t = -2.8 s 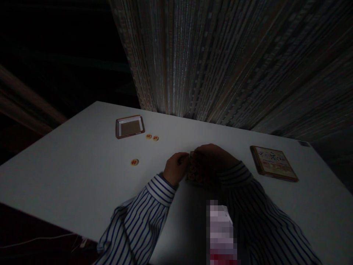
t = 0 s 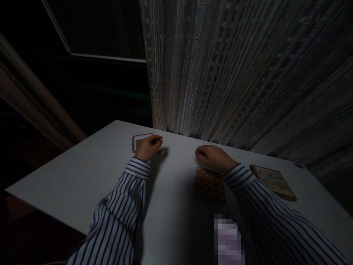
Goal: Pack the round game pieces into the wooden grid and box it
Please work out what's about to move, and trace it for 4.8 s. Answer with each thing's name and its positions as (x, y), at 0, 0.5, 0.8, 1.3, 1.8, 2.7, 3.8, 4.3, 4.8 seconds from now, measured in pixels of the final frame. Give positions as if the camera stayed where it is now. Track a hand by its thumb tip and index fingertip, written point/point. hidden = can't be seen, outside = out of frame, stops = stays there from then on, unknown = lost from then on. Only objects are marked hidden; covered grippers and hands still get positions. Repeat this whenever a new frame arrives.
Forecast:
round wooden game piece: (159, 152) (159, 152) (159, 152) (160, 152) (161, 153) (167, 144) (191, 148) (208, 146) (209, 152)
left hand: (162, 141)/(163, 140) (157, 147)/(160, 143) (160, 152)/(162, 149) (159, 153)/(163, 151) (161, 153)/(163, 154) (169, 146)/(169, 145) (195, 151)/(195, 146) (210, 150)/(213, 143) (211, 155)/(215, 148)
right hand: (197, 154)/(196, 156) (189, 152)/(188, 154) (177, 152)/(176, 153) (171, 154)/(170, 154) (174, 155)/(173, 154) (182, 153)/(179, 150) (209, 161)/(204, 155) (222, 161)/(216, 155) (222, 158)/(217, 151)

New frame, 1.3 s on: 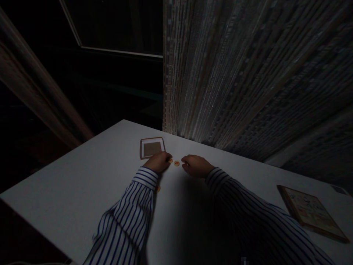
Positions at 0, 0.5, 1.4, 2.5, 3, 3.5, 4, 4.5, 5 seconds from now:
round wooden game piece: (170, 160) (171, 162) (181, 155) (216, 166) (241, 168) (241, 174) (239, 179) (234, 180) (237, 182)
left hand: (169, 163)/(173, 160) (172, 162)/(173, 162) (184, 158)/(183, 156) (222, 172)/(220, 164) (246, 174)/(246, 163) (244, 180)/(246, 169) (242, 182)/(241, 177) (237, 180)/(237, 174) (237, 182)/(236, 175)
right hand: (183, 166)/(182, 164) (188, 167)/(186, 164) (198, 167)/(194, 162) (239, 186)/(230, 176) (260, 190)/(250, 179) (259, 185)/(249, 173) (251, 185)/(242, 174) (245, 187)/(238, 176) (242, 188)/(236, 180)

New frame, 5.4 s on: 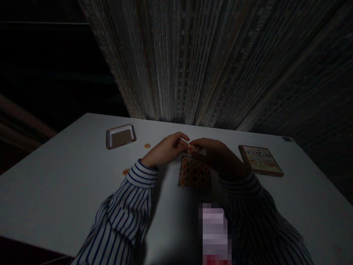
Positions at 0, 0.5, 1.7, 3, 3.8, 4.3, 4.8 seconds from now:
round wooden game piece: (191, 149) (191, 150) (192, 156) hidden hidden hidden hidden
left hand: (189, 148)/(190, 143) (187, 148)/(190, 145) (183, 149)/(185, 149) (182, 155)/(185, 151) stops
right hand: (192, 154)/(189, 147) (192, 155)/(189, 149) (194, 158)/(192, 155) (194, 159)/(195, 160) stops

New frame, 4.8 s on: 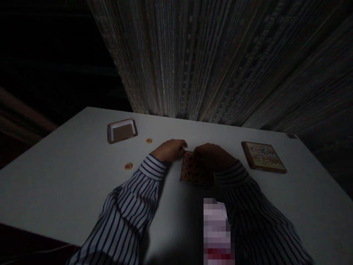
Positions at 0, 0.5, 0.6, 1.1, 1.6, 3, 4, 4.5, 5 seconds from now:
left hand: (185, 152)/(187, 147) (185, 151)/(187, 148) (185, 151)/(187, 148) (185, 151)/(187, 148) (185, 151)/(187, 148) (184, 146)/(185, 145) (177, 143)/(178, 144) (163, 144)/(162, 146) (150, 147)/(151, 146)
right hand: (197, 155)/(198, 156) (196, 155)/(197, 156) (196, 155)/(197, 156) (197, 155)/(198, 156) (196, 155)/(196, 156) (206, 150)/(202, 148) (207, 147)/(202, 146) (199, 146)/(195, 145) (187, 143)/(185, 142)

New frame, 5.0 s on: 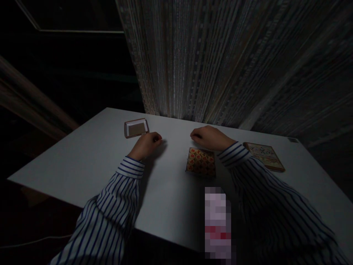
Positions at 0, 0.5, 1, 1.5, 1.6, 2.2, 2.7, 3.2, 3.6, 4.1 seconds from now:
left hand: (162, 140)/(162, 140) (156, 142)/(156, 137) (161, 138)/(158, 135) (160, 141)/(159, 138) (161, 141)/(159, 139) (162, 142)/(160, 141) (161, 141)/(160, 141) (161, 138)/(159, 139) (162, 137)/(160, 138) (164, 135)/(162, 134)
right hand: (193, 138)/(191, 138) (183, 137)/(181, 136) (177, 137)/(175, 135) stops

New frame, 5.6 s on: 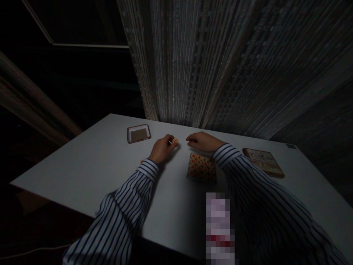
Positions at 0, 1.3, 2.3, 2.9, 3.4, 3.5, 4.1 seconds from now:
round wooden game piece: (175, 141) (189, 145) (200, 146) (201, 143) (204, 145) stops
left hand: (178, 143)/(175, 141) (192, 148)/(190, 143) (206, 150)/(201, 146) (205, 146)/(201, 143) (203, 144)/(204, 145) (203, 144)/(205, 145) (203, 146)/(204, 148)
right hand: (188, 144)/(185, 141) (201, 149)/(196, 146) (210, 146)/(205, 144) (208, 144)/(203, 142) (207, 147)/(202, 145) (206, 147)/(202, 145) (206, 151)/(203, 148)

